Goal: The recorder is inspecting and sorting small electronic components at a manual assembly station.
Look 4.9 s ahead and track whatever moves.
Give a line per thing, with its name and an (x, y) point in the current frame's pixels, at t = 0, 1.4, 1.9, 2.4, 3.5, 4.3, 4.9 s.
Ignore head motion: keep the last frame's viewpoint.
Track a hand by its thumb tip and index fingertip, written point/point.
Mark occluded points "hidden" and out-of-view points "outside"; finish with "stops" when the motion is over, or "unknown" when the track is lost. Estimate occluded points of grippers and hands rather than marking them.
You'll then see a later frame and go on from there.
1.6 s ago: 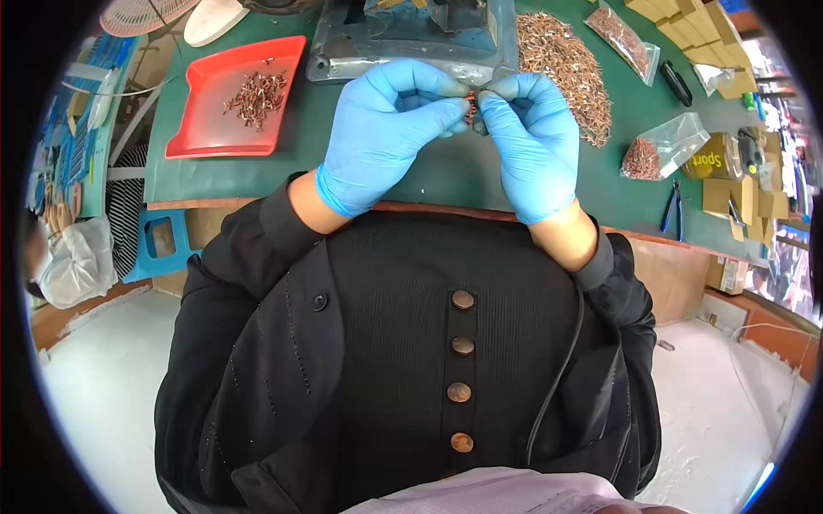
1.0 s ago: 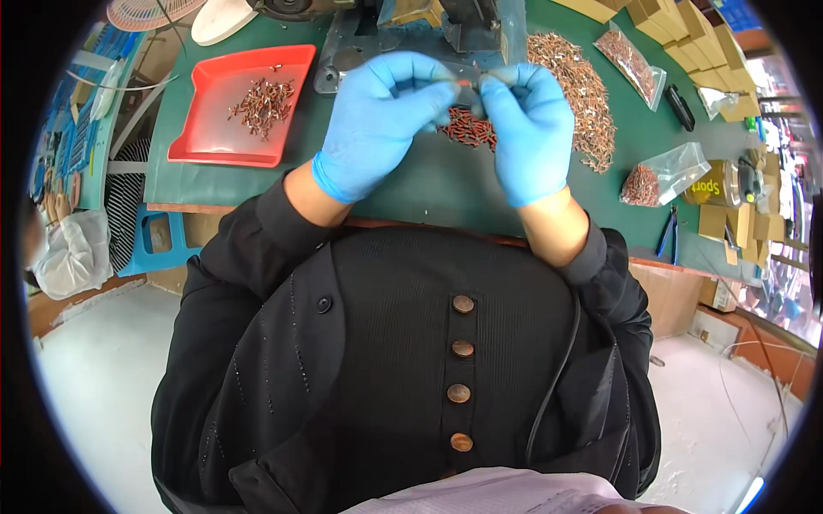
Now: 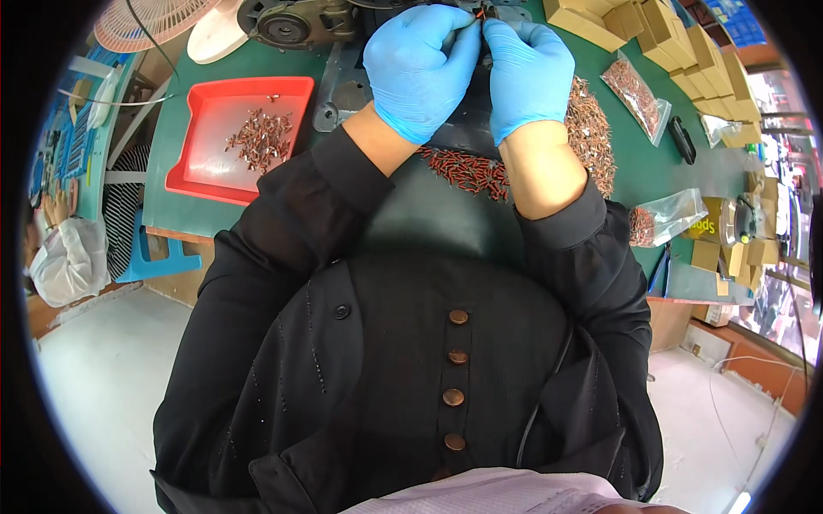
small red cylindrical component: (480, 15) (474, 127) (473, 241) hidden hidden hidden hidden
small copper terminal: (486, 13) (486, 130) (491, 227) hidden hidden hidden hidden
left hand: (481, 22)/(477, 17) (438, 137)/(459, 130) (448, 251)/(466, 243) (240, 140)/(237, 134) (439, 166)/(439, 160) (473, 225)/(488, 210) (474, 224)/(476, 218)
right hand: (491, 25)/(490, 33) (515, 164)/(505, 137) (511, 232)/(499, 208) (563, 188)/(568, 179) (529, 211)/(533, 203) (500, 223)/(499, 221) (483, 230)/(490, 214)

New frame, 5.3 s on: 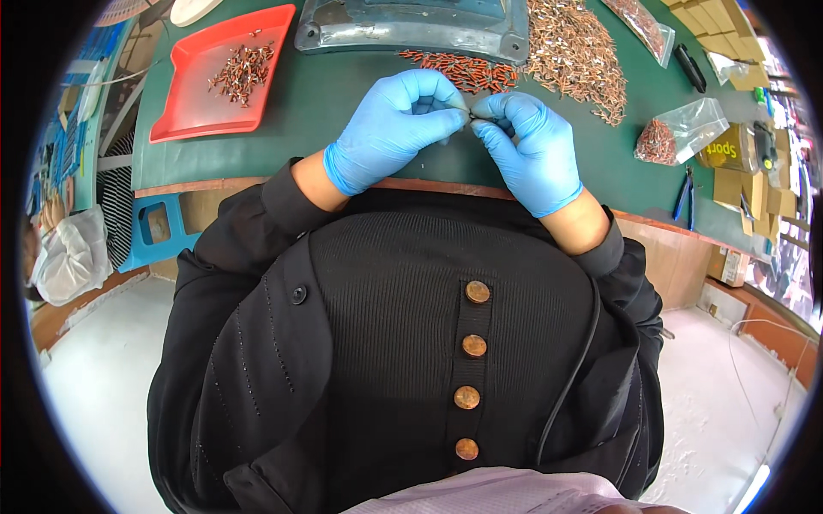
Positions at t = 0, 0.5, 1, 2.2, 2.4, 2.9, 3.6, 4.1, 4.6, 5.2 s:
small red cylindrical component: hidden hidden hidden (444, 55) (447, 31) outside outside outside outside hidden
small copper terminal: (472, 117) (459, 117) (461, 118) (454, 41) (456, 13) outside outside outside outside hidden
left hand: (458, 121)/(463, 116) (395, 56)/(394, 49) (398, 57)/(396, 50) (439, 68)/(438, 42) (428, 42)/(434, 29) outside outside outside outside (255, 53)/(252, 47)
right hand: (480, 122)/(482, 109) (474, 124)/(476, 116) (475, 127)/(476, 119) (461, 51)/(467, 45) (461, 27)/(471, 21) outside outside outside outside (548, 133)/(545, 122)

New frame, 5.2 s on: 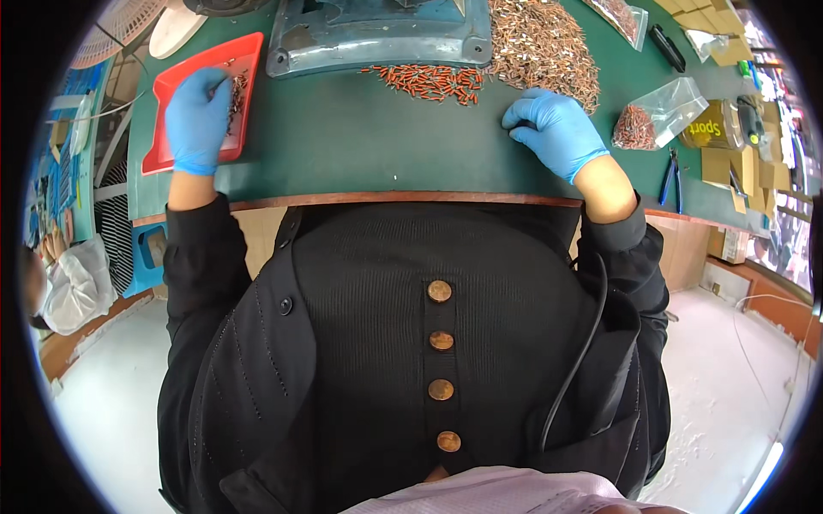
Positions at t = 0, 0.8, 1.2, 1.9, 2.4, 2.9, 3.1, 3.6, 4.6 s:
small red cylindrical component: hidden hidden hidden (410, 82) (413, 78) (415, 67) (407, 48) outside outside
small copper terminal: hidden (510, 134) (507, 131) (435, 91) (423, 85) (428, 56) (418, 40) outside outside
left hand: (231, 83)/(227, 77) (365, 82)/(365, 74) (360, 80)/(358, 73) (403, 89)/(418, 66) (397, 85)/(410, 65) (398, 78)/(407, 56) (394, 62)/(400, 49) outside outside
right hand: (520, 131)/(516, 121) (526, 130)/(522, 118) (520, 131)/(518, 124) (443, 99)/(440, 87) (431, 98)/(435, 83) (432, 68)/(433, 51) (421, 44)/(424, 33) outside outside

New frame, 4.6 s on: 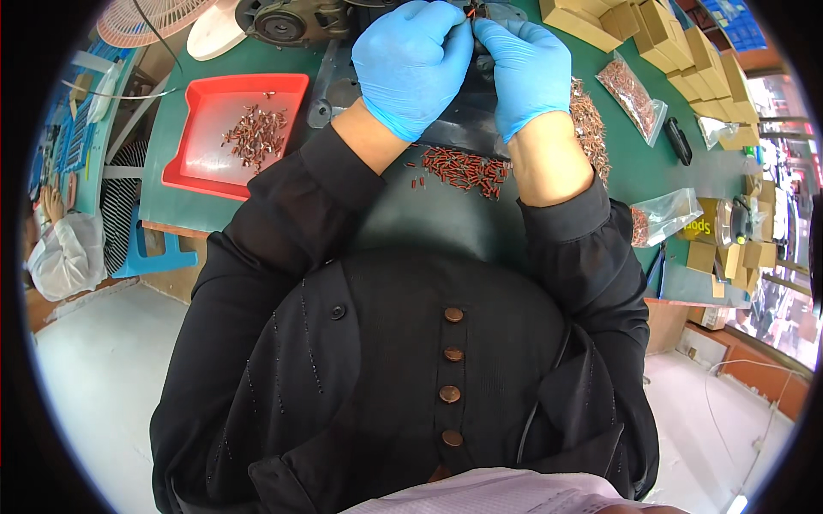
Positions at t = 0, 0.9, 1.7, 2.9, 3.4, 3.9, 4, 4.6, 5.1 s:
small red cylindrical component: hidden hidden hidden (473, 193) (460, 104) (466, 13) (466, 11) (468, 12) (468, 24)
small copper terminal: hidden hidden (524, 191) (481, 173) (474, 90) (478, 11) (479, 10) (477, 11) (474, 21)
left hand: (473, 19)/(475, 21) (247, 123)/(244, 116) (400, 175)/(400, 169) (465, 204)/(469, 181) (446, 116)/(447, 105) (465, 17)/(460, 15) (470, 13)/(465, 12) (475, 19)/(467, 18) (463, 32)/(455, 29)
right hand: (479, 21)/(477, 29) (540, 184)/(543, 175) (537, 197)/(543, 189) (484, 183)/(488, 173) (475, 105)/(480, 96) (480, 26)/(481, 29) (481, 25)/(482, 27) (480, 26)/(481, 31) (520, 70)/(511, 70)

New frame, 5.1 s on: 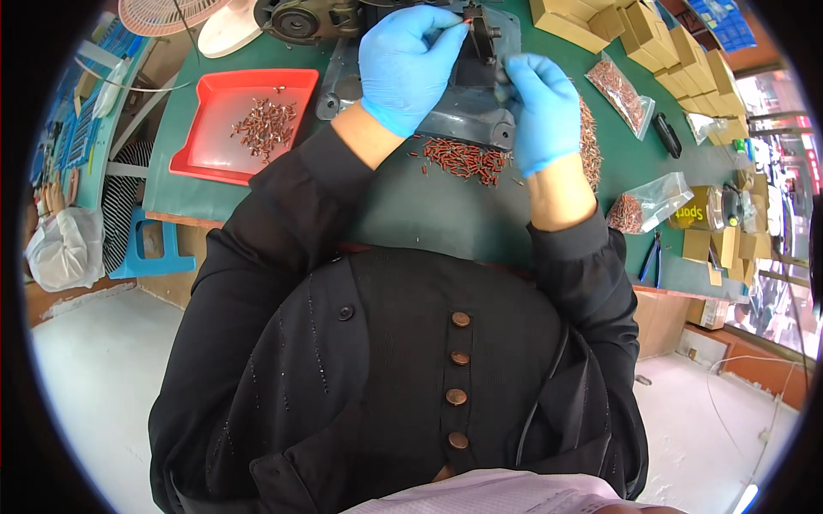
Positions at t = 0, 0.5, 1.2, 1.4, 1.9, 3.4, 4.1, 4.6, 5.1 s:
small red cylindrical component: (467, 22) (277, 104) hidden hidden hidden hidden hidden hidden hidden
small copper terminal: (472, 19) (281, 98) hidden hidden hidden hidden hidden hidden hidden
small copper terminal: hidden hidden (517, 165) (508, 161) (495, 170) (478, 14) (472, 12) (471, 8) hidden
left hand: (463, 29)/(456, 26) (275, 108)/(278, 107) (267, 116)/(264, 111) (364, 131)/(365, 127) (423, 165)/(421, 161) (461, 29)/(456, 22) (468, 23)/(463, 18) (463, 21)/(458, 15) (272, 105)/(269, 99)
right hand: (513, 63)/(506, 64) (531, 180)/(532, 173) (525, 173)/(526, 164) (515, 170)/(514, 156) (498, 178)/(499, 169) (481, 28)/(483, 33) (475, 24)/(478, 34) (486, 33)/(484, 38) (552, 184)/(554, 177)

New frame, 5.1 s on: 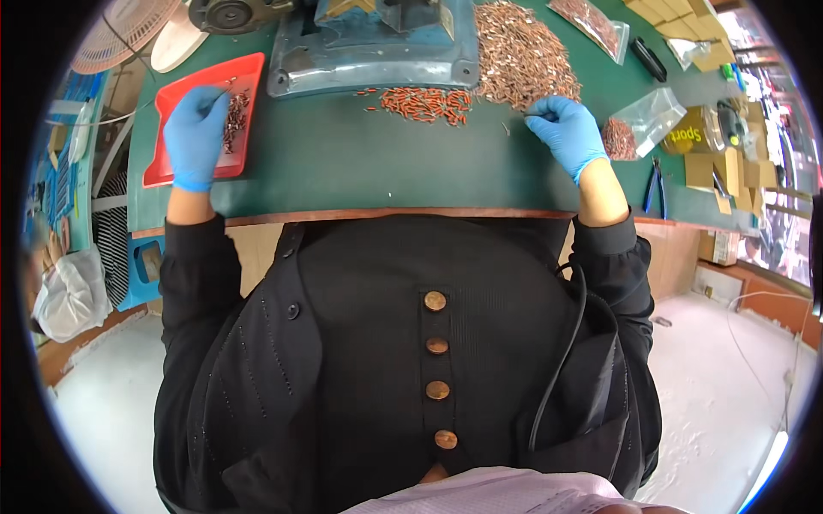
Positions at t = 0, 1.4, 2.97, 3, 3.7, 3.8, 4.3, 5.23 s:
small red cylindrical component: hidden (421, 87) outside outside outside outside (225, 94) hidden
small copper terminal: (522, 116) (428, 77) outside outside outside outside (230, 85) hidden
left hand: (225, 97)/(221, 93) (411, 98)/(411, 86) outside outside outside outside (220, 99)/(218, 92) (357, 99)/(353, 96)
right hand: (529, 117)/(531, 110) (430, 82)/(428, 76) outside outside outside/(448, 0) (478, 19)/(474, 20) (518, 102)/(514, 91) (517, 120)/(514, 111)

